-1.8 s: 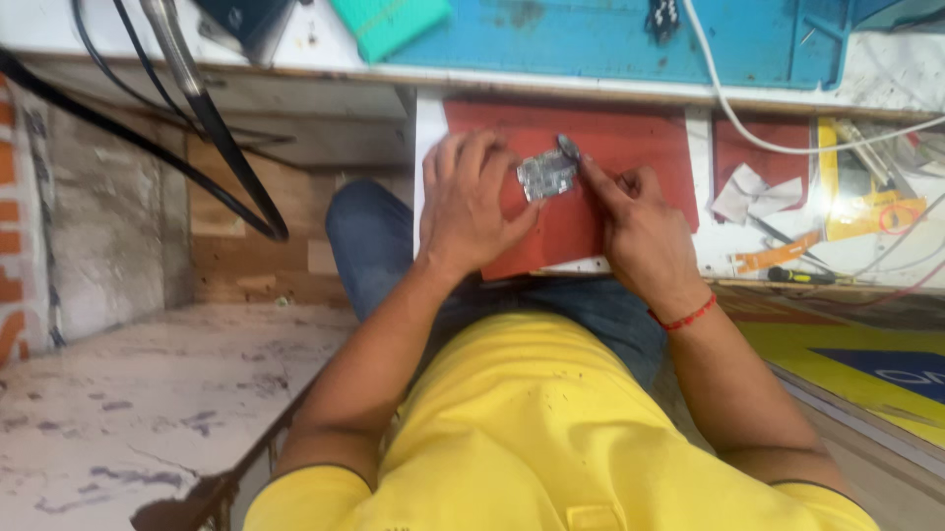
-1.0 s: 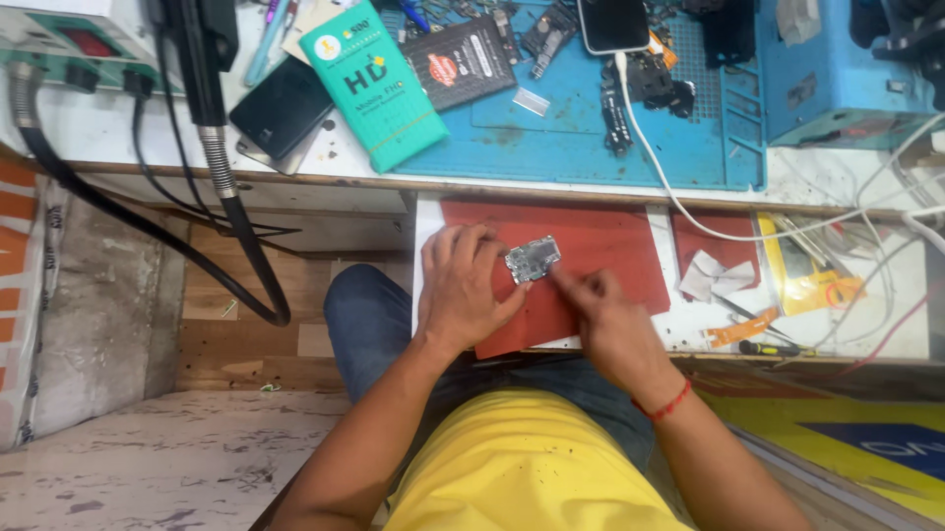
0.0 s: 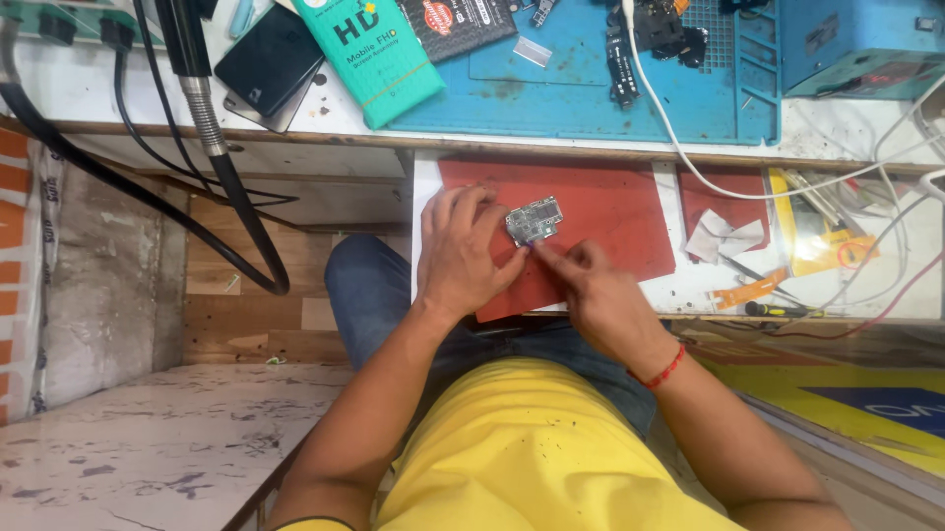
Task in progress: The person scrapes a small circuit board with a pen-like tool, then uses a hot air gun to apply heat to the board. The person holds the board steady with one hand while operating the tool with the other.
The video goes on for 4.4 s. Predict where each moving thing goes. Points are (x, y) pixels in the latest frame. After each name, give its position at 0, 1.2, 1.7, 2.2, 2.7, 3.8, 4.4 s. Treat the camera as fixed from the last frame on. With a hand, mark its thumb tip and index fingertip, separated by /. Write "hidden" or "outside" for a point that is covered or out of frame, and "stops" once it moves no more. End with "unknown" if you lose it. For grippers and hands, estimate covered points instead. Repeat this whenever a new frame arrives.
purple and teal toothbrush: (532, 242) (527, 241) (539, 248) (526, 238) (533, 238) (558, 214) (532, 243)
right hand: (572, 279)/(540, 240) (573, 279)/(536, 234) (573, 283)/(539, 237) (571, 273)/(537, 232) (573, 276)/(539, 235) (594, 263)/(565, 221) (569, 278)/(538, 235)

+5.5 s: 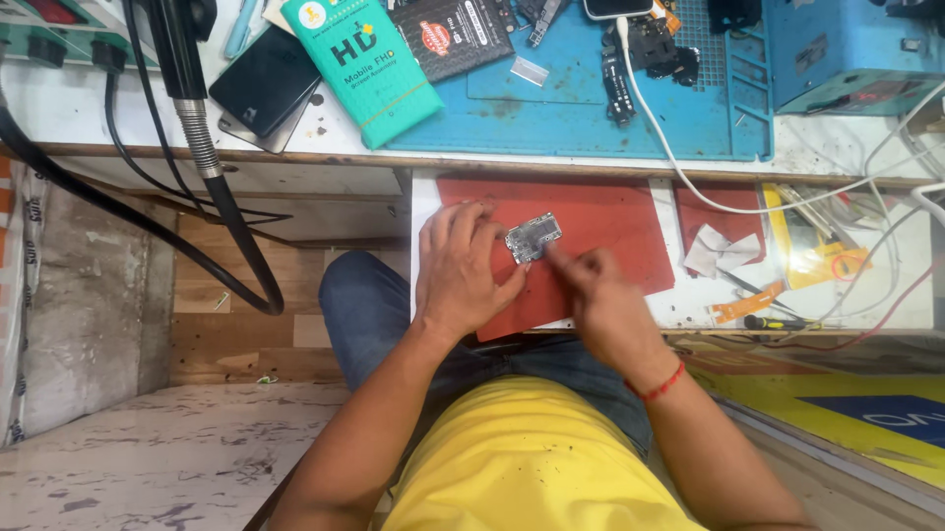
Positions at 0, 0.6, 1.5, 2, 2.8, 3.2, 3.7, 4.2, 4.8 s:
purple and teal toothbrush: (545, 248) (559, 236) (559, 222) (562, 220) (547, 250) (563, 233) (564, 233) (561, 236) (533, 256)
right hand: (579, 292)/(551, 249) (594, 283)/(565, 237) (595, 273)/(571, 230) (596, 273)/(572, 231) (593, 297)/(553, 255) (607, 281)/(571, 235) (599, 279)/(570, 239) (593, 283)/(568, 242) (569, 297)/(541, 256)

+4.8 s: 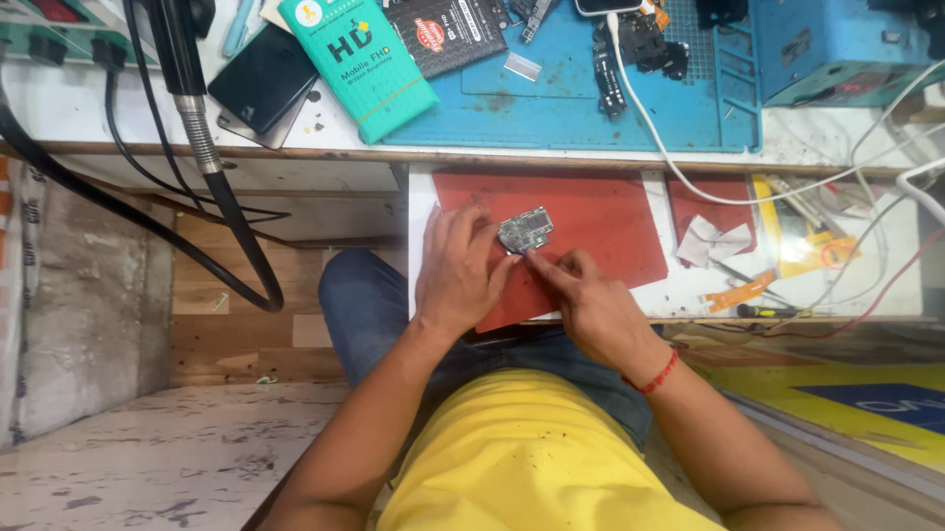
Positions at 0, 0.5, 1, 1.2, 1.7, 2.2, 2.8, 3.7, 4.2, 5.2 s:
purple and teal toothbrush: (524, 251) (519, 243) (543, 262) (511, 225) (548, 221) (549, 219) (529, 247) (548, 219) stops
right hand: (560, 290)/(532, 250) (566, 283)/(530, 244) (575, 294)/(541, 252) (563, 280)/(526, 235) (587, 271)/(560, 230) (582, 265)/(556, 224) (579, 281)/(538, 238) (587, 265)/(553, 223) (582, 261)/(557, 222) (574, 255)/(558, 224)

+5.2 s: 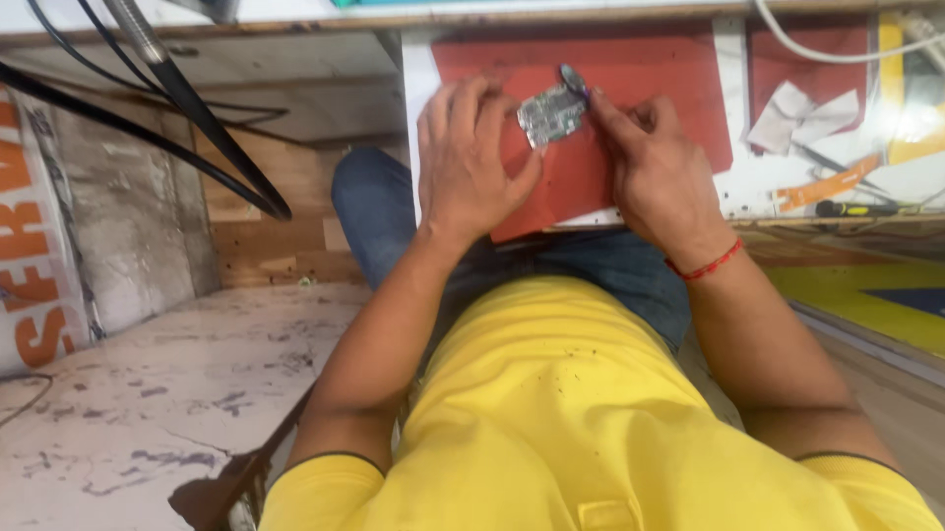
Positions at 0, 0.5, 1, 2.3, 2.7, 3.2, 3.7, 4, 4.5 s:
purple and teal toothbrush: (583, 91) (595, 96) (582, 92) (560, 127) (586, 98) (577, 112) (564, 134) (571, 113) (566, 116)
right hand: (611, 143)/(591, 102) (632, 156)/(603, 102) (623, 159)/(591, 103) (615, 178)/(571, 127) (632, 156)/(598, 106) (620, 163)/(585, 115) (615, 176)/(568, 134) (618, 165)/(578, 116) (614, 167)/(573, 120)

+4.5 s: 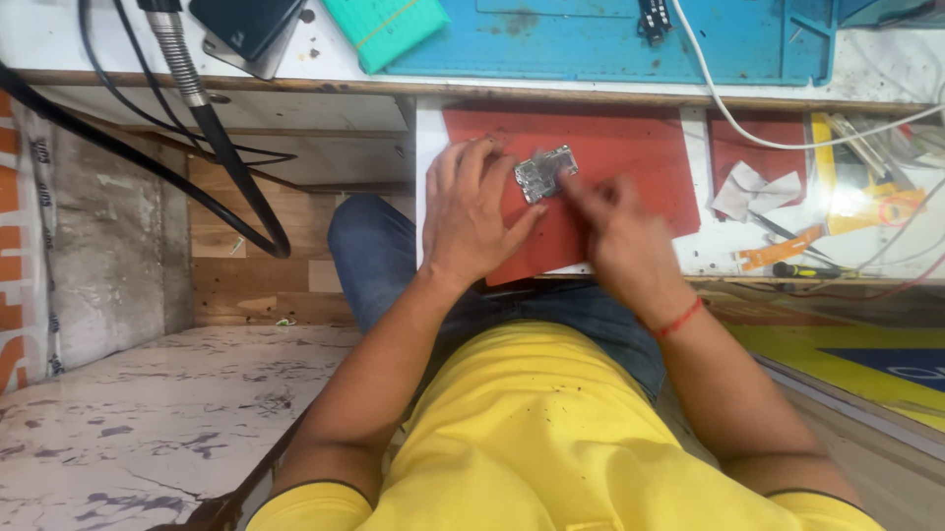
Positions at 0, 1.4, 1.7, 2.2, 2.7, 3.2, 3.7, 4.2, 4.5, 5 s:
purple and teal toothbrush: (558, 176) (558, 161) (535, 192) (560, 174) (574, 161) (570, 172) (663, 205) (740, 202) stops
black hot air gun with hose: (160, 7) (160, 7) (160, 7) (160, 7) (160, 7) (160, 7) (145, 7) (571, 219) (578, 192) (465, 237)
small circuit board: (545, 173) (539, 173) (543, 172) (543, 165) (551, 163) (548, 165) (571, 188) stops
left hand: (537, 211)/(512, 160) (537, 209)/(509, 166) (537, 211)/(509, 167) (531, 211)/(507, 168) (537, 211)/(514, 165) (532, 208)/(512, 166) outside (513, 231)/(507, 171) (534, 297)/(490, 256) (483, 197)/(492, 206)
right hand: (600, 221)/(564, 179) (607, 228)/(571, 172) (589, 235)/(549, 191) (602, 229)/(566, 175) (612, 221)/(575, 165) (621, 222)/(577, 175) (654, 215)/(686, 173) (584, 228)/(606, 160) (544, 216)/(562, 182) (661, 144)/(543, 150)

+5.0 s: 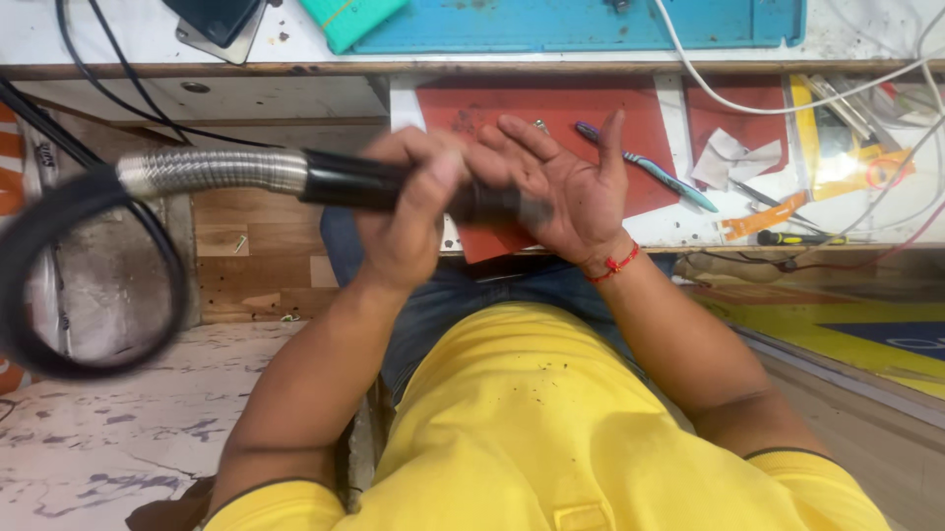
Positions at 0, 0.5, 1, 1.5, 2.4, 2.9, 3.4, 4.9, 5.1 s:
black hot air gun with hose: (399, 187) (416, 170) (452, 144) (464, 129) (469, 130) (466, 136) (437, 143) (435, 123) (428, 141)
small circuit board: (539, 128) (539, 128) (539, 128) (526, 142) (523, 137) (530, 125) (515, 138) (507, 131) (518, 117)
left hand: (432, 158)/(445, 169) (450, 129)/(452, 140) (496, 108)/(490, 118) (512, 93)/(501, 102) (512, 101)/(505, 110) (506, 105)/(499, 121) (486, 114)/(487, 118) (475, 99)/(477, 108) (461, 122)/(469, 123)
right hand: (629, 112)/(509, 122) (645, 110)/(524, 105) (583, 160)/(561, 108) (562, 154)/(543, 112) (559, 158)/(546, 120) (552, 150)/(542, 113) (554, 156)/(542, 118) (555, 159)/(542, 124) (561, 148)/(553, 113)

